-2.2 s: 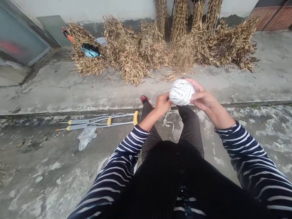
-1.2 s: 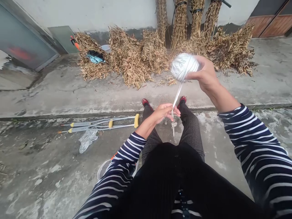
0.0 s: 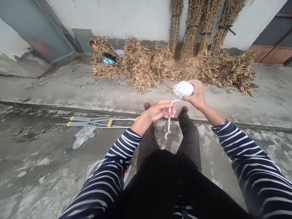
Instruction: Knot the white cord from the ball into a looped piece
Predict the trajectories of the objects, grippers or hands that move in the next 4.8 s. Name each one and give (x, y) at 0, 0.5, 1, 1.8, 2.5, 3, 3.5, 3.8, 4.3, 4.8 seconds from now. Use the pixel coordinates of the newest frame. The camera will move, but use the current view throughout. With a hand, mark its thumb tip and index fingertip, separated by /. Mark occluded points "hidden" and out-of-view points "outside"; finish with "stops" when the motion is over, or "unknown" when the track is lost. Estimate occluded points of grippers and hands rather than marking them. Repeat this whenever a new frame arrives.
ball of white cord: (184, 90) (176, 109) (181, 117) (197, 124) (212, 112) (202, 108) (190, 121) (186, 121) (185, 123) (184, 125)
white cord strand: (170, 111) (171, 102) (165, 113) (154, 96) (175, 109) (181, 117) (166, 105) (173, 121) (174, 111) (172, 121)
left hand: (174, 104)/(174, 106) (172, 95)/(172, 95) (170, 108)/(170, 111) (156, 94)/(157, 95) (173, 110)/(175, 111) (185, 111)/(187, 111) (175, 101)/(169, 106) (179, 108)/(180, 107) (175, 111)/(175, 114) (172, 124)/(171, 125)
right hand: (182, 97)/(186, 83) (178, 114)/(177, 102) (180, 122)/(179, 111) (200, 127)/(193, 119) (221, 118)/(204, 99) (207, 111)/(199, 101) (198, 125)/(186, 110) (192, 124)/(184, 110) (188, 127)/(183, 114) (188, 129)/(181, 118)

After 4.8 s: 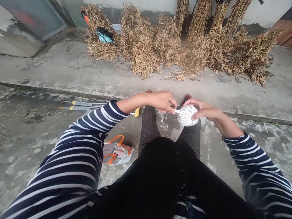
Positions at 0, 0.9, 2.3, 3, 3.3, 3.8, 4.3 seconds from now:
ball of white cord: (188, 116) (186, 114) (194, 98) (198, 67) (202, 61) (196, 71) (202, 75)
white cord strand: (175, 111) (176, 106) (172, 114) (179, 114) (175, 102) (166, 115) (181, 106)
left hand: (175, 115)/(173, 115) (174, 108)/(173, 111) (180, 113)/(179, 115) (180, 121)/(181, 122) (174, 109)/(175, 103) (191, 88)/(190, 89) (184, 106)/(183, 110)
right hand: (191, 121)/(185, 108) (190, 120)/(183, 107) (199, 108)/(197, 84) (202, 83)/(207, 50) (204, 68)/(209, 46) (198, 78)/(199, 60) (195, 82)/(208, 66)

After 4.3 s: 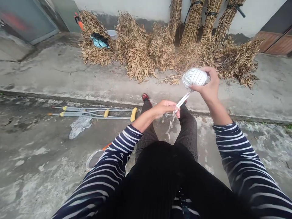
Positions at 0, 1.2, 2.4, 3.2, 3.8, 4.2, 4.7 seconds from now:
ball of white cord: (195, 79) (183, 104) (218, 61) (218, 61) (224, 57) (202, 72) (192, 90)
white cord strand: (177, 109) (168, 108) (178, 116) (172, 114) (161, 111) (184, 105) (174, 101)
left hand: (180, 109)/(179, 112) (171, 104)/(171, 107) (170, 114)/(172, 114) (174, 120)/(173, 121) (164, 115)/(163, 113) (186, 97)/(188, 95) (182, 89)/(185, 93)
right hand: (189, 86)/(200, 71) (180, 109)/(184, 100) (205, 74)/(223, 53) (215, 72)/(222, 54) (213, 71)/(228, 50) (195, 81)/(201, 63) (188, 97)/(191, 86)

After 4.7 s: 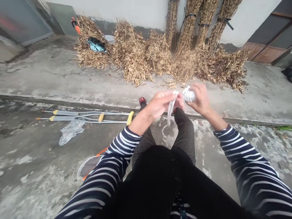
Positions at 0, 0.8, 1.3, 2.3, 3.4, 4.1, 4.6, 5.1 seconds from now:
ball of white cord: (189, 95) (191, 117) (192, 115) (183, 110) (197, 82) (165, 117) (173, 117) (200, 92)
white cord strand: (172, 105) (160, 104) (175, 120) (165, 132) (153, 130) (158, 67) (150, 86) (156, 120)
left hand: (179, 94)/(182, 98) (163, 98)/(163, 101) (177, 111)/(178, 106) (168, 136)/(166, 138) (154, 131)/(153, 137) (158, 47)/(165, 49) (148, 78)/(151, 76) (159, 114)/(160, 114)
right hand: (185, 101)/(187, 91) (195, 128)/(190, 104) (197, 123)/(190, 103) (183, 112)/(184, 103) (195, 84)/(201, 75) (166, 119)/(166, 111) (179, 121)/(173, 102) (201, 98)/(200, 78)

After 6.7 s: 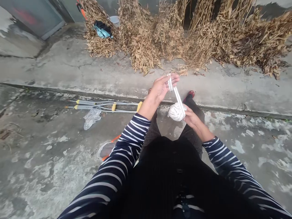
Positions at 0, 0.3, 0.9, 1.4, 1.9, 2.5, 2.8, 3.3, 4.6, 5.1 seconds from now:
ball of white cord: (177, 112) (177, 119) (182, 110) (182, 111) (183, 110) (180, 110) (180, 114) (182, 115) (172, 118) (172, 116)
white cord strand: (171, 84) (166, 97) (169, 120) (164, 118) (160, 125) (162, 129) (164, 127) hidden (168, 126) (168, 123)
left hand: (169, 75)/(173, 72) (166, 86)/(168, 84) (171, 114)/(172, 113) (162, 111)/(163, 110) (161, 121)/(162, 120) (164, 127)/(165, 127) (165, 129)/(166, 128) (176, 118)/(179, 111) (170, 121)/(172, 122) (170, 120)/(171, 121)
right hand: (181, 113)/(179, 105) (181, 120)/(179, 109) (184, 112)/(183, 103) (184, 110)/(182, 105) (185, 110)/(184, 106) (182, 110)/(181, 109) (182, 113)/(180, 110) (185, 113)/(182, 109) (175, 114)/(174, 116) (176, 114)/(173, 115)

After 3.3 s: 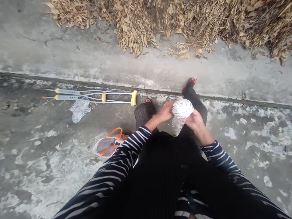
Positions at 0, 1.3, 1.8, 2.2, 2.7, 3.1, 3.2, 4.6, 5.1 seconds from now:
ball of white cord: (182, 109) (169, 110) (169, 108) (157, 101) stops
white cord strand: hidden (166, 118) (166, 116) (168, 108) (177, 110) (178, 107) (178, 107) (183, 103) (184, 96)
left hand: (176, 112)/(179, 105) (168, 113)/(171, 115) (168, 112)/(170, 113) (171, 101)/(173, 103) (181, 105)/(184, 106) (182, 98)/(185, 99) (181, 98)/(184, 98) (182, 100)/(183, 102) (181, 108)/(179, 112)
right hand: (187, 108)/(183, 103) (173, 105)/(172, 107) (173, 104)/(171, 105) unknown

